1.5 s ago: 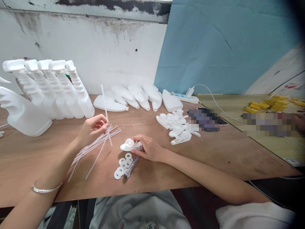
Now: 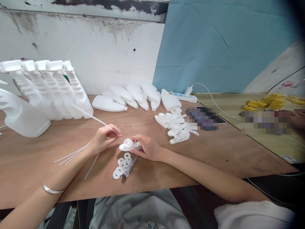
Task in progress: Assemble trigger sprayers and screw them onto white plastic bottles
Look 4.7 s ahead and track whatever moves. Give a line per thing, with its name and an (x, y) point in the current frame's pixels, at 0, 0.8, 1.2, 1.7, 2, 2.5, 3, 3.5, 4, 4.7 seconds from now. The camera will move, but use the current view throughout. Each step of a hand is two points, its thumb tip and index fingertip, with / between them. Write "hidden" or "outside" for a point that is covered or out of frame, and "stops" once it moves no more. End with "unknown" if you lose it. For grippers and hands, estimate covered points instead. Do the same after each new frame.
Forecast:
thin white dip tube: (95, 118) (94, 121) (93, 121) (92, 120) (91, 120) (94, 118) (111, 111) (116, 106) (116, 109) (116, 126)
left hand: (121, 137)/(120, 136) (124, 140)/(122, 138) (124, 141)/(125, 139) (124, 140)/(124, 139) (124, 140)/(124, 138) (125, 139)/(125, 138) (128, 140)/(129, 140) (129, 137)/(127, 140) (130, 138)/(127, 142) (130, 138)/(127, 142)

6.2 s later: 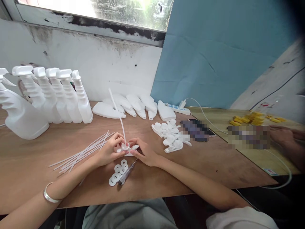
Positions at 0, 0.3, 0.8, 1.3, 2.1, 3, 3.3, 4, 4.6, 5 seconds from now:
thin white dip tube: (120, 118) (121, 118) (123, 119) (124, 120) (126, 127) hidden hidden hidden hidden hidden
white trigger sprayer head: (127, 150) (128, 151) (128, 152) (127, 152) (127, 151) (111, 142) (111, 141) (114, 146) (112, 141) (113, 144)
white plastic bottle: (149, 103) (149, 103) (147, 102) (132, 38) (88, 32) (148, 129) (148, 127) (145, 126) stops
left hand: (128, 151)/(128, 147) (128, 152)/(127, 150) (127, 153)/(127, 150) (126, 153)/(126, 150) (126, 153)/(127, 146) (116, 131)/(118, 139) (119, 133)/(119, 136) (119, 132)/(122, 139) (124, 144)/(117, 136) (120, 135)/(120, 137)
right hand: (131, 152)/(129, 143) (147, 109)/(148, 105) (149, 104)/(152, 104) (137, 58)/(135, 68) (118, 91)/(119, 93) (127, 139)/(127, 134) (130, 136)/(131, 134) (131, 136)/(131, 134) (130, 137)/(130, 134) (131, 136)/(132, 135)

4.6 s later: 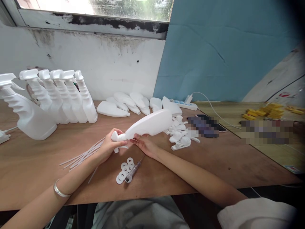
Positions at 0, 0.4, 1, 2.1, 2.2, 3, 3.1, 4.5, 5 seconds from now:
white trigger sprayer head: (117, 139) (118, 142) (117, 141) (117, 141) (116, 141) (111, 137) (113, 141) (106, 139) (106, 138)
white plastic bottle: (151, 124) (150, 124) (150, 124) (153, 124) (153, 124) (148, 123) (150, 123) (144, 127) (146, 129)
left hand: (129, 142)/(122, 134) (125, 134)/(125, 135) (125, 134)/(124, 136) (127, 138)/(127, 136) (126, 138)/(126, 137) (121, 130)/(119, 131) (122, 131)/(120, 136) (115, 129)/(115, 132) (115, 127)/(113, 133)
right hand: (135, 135)/(135, 132) (136, 134)/(137, 133) (136, 134)/(136, 133) (134, 137)/(133, 134) (134, 138)/(133, 133) (166, 119)/(168, 107) (168, 118)/(169, 106) (156, 136)/(166, 115) (159, 134)/(164, 116)

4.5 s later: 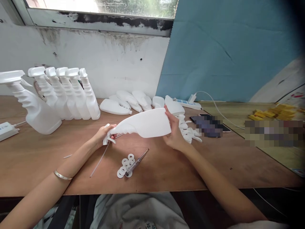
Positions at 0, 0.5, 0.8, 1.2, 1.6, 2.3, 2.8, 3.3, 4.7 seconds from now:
white trigger sprayer head: (108, 135) (108, 134) (109, 135) (108, 135) (108, 135) (108, 135) (108, 133) (108, 132) (109, 128)
white plastic bottle: (145, 124) (147, 126) (148, 125) (148, 126) (149, 122) (146, 128) (147, 131) (147, 131) (149, 129)
left hand: (117, 125)/(117, 128) (116, 123)/(115, 129) (118, 125)/(116, 129) (118, 125)/(114, 129) (116, 125)/(117, 128) (116, 126)/(115, 132) (116, 125)/(111, 130) (118, 127)/(112, 130) (120, 127)/(116, 122)
right hand: (157, 133)/(167, 112) (160, 131)/(165, 114) (169, 126)/(168, 110) (174, 126)/(169, 113) (155, 137)/(170, 117) (158, 132)/(166, 118) (160, 126)/(161, 124) (162, 122)/(158, 123) (166, 120)/(165, 119)

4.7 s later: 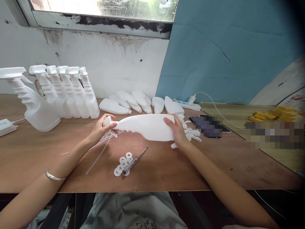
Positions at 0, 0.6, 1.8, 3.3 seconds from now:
white trigger sprayer head: (108, 125) (107, 124) (102, 120) (92, 115)
white plastic bottle: (148, 127) (148, 127) (137, 142) (132, 138)
left hand: (118, 124)/(115, 119) (116, 121)/(115, 117) (109, 114)/(116, 118) (97, 109)/(108, 110)
right hand: (165, 118)/(164, 117) (165, 118)/(163, 117) (149, 154)/(151, 157) (145, 152)/(149, 140)

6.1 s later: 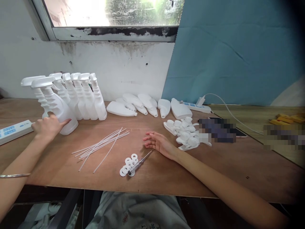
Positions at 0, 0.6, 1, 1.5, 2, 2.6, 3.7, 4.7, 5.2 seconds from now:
white trigger sprayer head: (44, 83) (51, 83) stops
clear-handled screwdriver: (139, 164) (139, 164) (145, 167) (147, 145) stops
white ring gasket: hidden hidden (134, 157) (135, 152) (133, 140) (134, 154) (134, 142) (136, 146) (134, 144)
white ring gasket: hidden hidden (134, 160) (138, 154) (136, 161) stops
white trigger sprayer head: (170, 127) (170, 127) (170, 127) (170, 127) (167, 127) (166, 130) (143, 146) (141, 147) (137, 145)
left hand: (73, 122)/(51, 121) (71, 125)/(55, 125) (123, 155)/(121, 153) (137, 154)/(134, 155) (136, 142)/(133, 142) (137, 153)/(135, 156) (137, 139)/(130, 140) (138, 152)/(136, 146) (135, 148)/(133, 145)
right hand: (150, 134)/(147, 134) (149, 164)/(143, 151) (150, 157)/(148, 156) (163, 130)/(164, 121) (165, 132)/(162, 128) (163, 134)/(160, 129) (140, 150)/(139, 141) (140, 151)/(139, 147) (139, 150)/(135, 143)

